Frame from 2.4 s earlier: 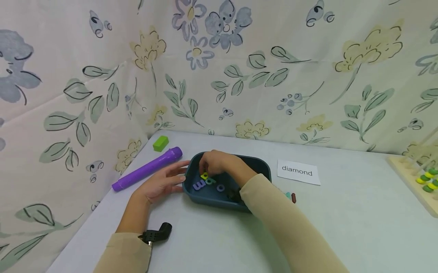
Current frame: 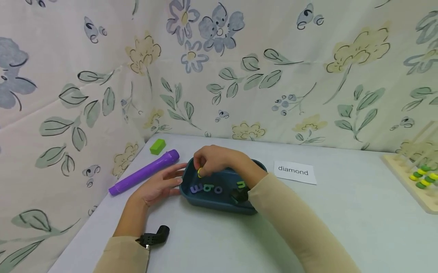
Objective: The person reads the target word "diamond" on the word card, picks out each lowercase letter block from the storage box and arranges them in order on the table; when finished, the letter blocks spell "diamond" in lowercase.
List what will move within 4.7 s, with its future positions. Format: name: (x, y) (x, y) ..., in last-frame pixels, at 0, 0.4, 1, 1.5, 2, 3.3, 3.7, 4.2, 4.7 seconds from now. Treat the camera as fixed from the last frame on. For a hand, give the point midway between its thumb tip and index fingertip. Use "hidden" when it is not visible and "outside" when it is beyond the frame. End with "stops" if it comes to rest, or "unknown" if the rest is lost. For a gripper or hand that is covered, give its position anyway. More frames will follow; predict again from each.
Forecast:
yellow letter a block: (200, 173) (209, 170) (223, 163) (243, 157) (260, 157) (291, 177) (300, 181) (307, 188) (312, 187)
right hand: (199, 174) (209, 170) (224, 165) (243, 159) (261, 160) (292, 178) (299, 183) (305, 188) (311, 188)

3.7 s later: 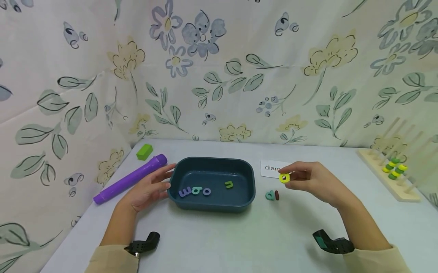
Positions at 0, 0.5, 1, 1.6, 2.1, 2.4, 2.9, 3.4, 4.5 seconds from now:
yellow letter a block: (284, 178) (290, 184) (295, 183) (291, 188) (288, 194) (288, 195) (285, 194) stops
right hand: (283, 180) (289, 184) (294, 184) (290, 190) (288, 197) (288, 199) (285, 198) (285, 198) (286, 194)

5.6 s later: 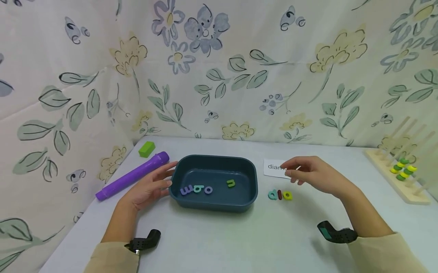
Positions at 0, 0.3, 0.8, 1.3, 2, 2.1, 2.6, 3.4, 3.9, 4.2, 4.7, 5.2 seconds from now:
right hand: (285, 172) (271, 168) (250, 161) (236, 158) (224, 163) (221, 165) (205, 170) (191, 180) (187, 182) (187, 185) (185, 189) (186, 193)

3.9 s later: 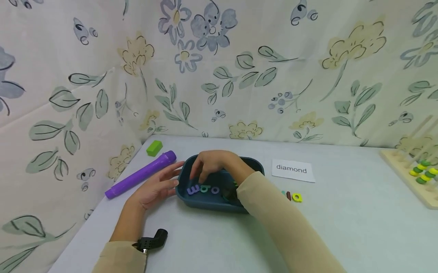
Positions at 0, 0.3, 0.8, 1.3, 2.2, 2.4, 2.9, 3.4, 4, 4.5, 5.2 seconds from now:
purple letter m block: (193, 190) (193, 190) (192, 190) (193, 191) (194, 190) (194, 191) (193, 187) (193, 182) (207, 167) (223, 159) (241, 146)
right hand: (194, 182) (193, 184) (191, 189) (193, 193) (194, 193) (195, 193) (195, 190) (193, 185) (206, 170) (221, 162) (241, 148)

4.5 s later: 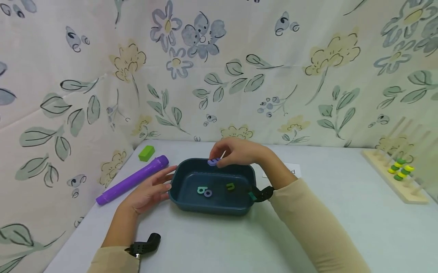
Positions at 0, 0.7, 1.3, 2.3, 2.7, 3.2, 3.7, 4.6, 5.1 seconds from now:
purple letter m block: (214, 162) (231, 148) (248, 151) (276, 159) (282, 160) (285, 161) (289, 161) (303, 179) (304, 185)
right hand: (213, 164) (232, 150) (247, 153) (275, 161) (283, 160) (285, 163) (286, 163) (298, 181) (299, 189)

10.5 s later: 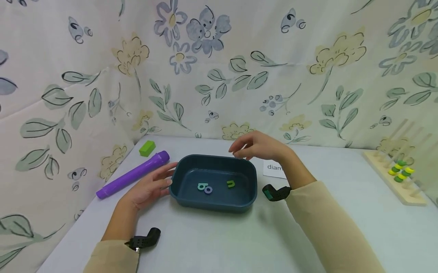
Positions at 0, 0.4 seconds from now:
right hand: (232, 155) (222, 158)

